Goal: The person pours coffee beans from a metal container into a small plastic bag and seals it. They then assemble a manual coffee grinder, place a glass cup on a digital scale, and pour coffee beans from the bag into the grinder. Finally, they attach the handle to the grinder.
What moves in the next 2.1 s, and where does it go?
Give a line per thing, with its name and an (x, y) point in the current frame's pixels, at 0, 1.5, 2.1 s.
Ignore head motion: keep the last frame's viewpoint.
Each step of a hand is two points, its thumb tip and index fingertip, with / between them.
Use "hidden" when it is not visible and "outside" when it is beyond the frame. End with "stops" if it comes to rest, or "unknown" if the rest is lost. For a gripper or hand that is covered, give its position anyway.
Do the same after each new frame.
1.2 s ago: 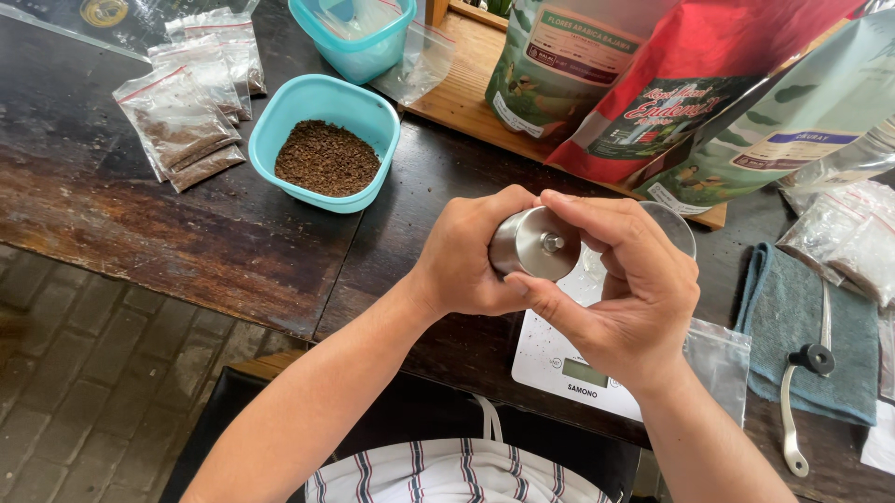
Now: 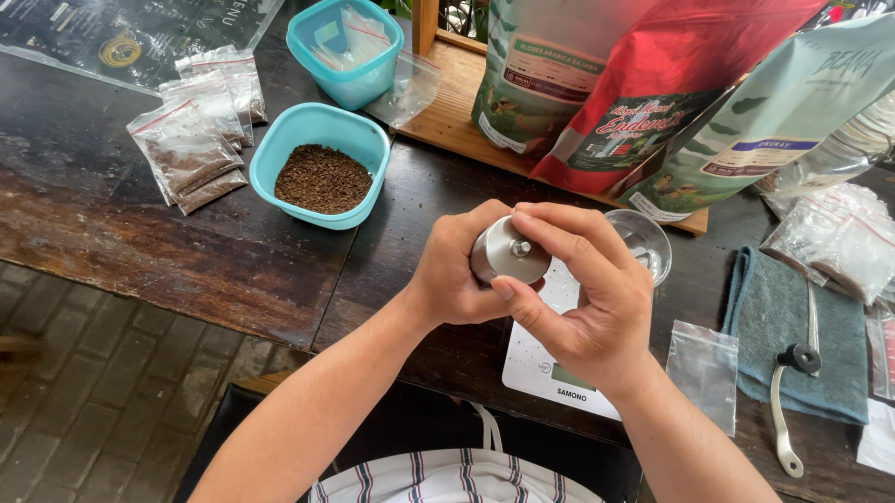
stainless steel manual coffee grinder: (508, 253) (474, 245) (467, 242)
left hand: (529, 282)/(520, 241) (514, 261)/(493, 232) (501, 258)/(481, 228)
right hand: (500, 278)/(518, 220) (794, 399)/(839, 352) (794, 422)/(828, 353)

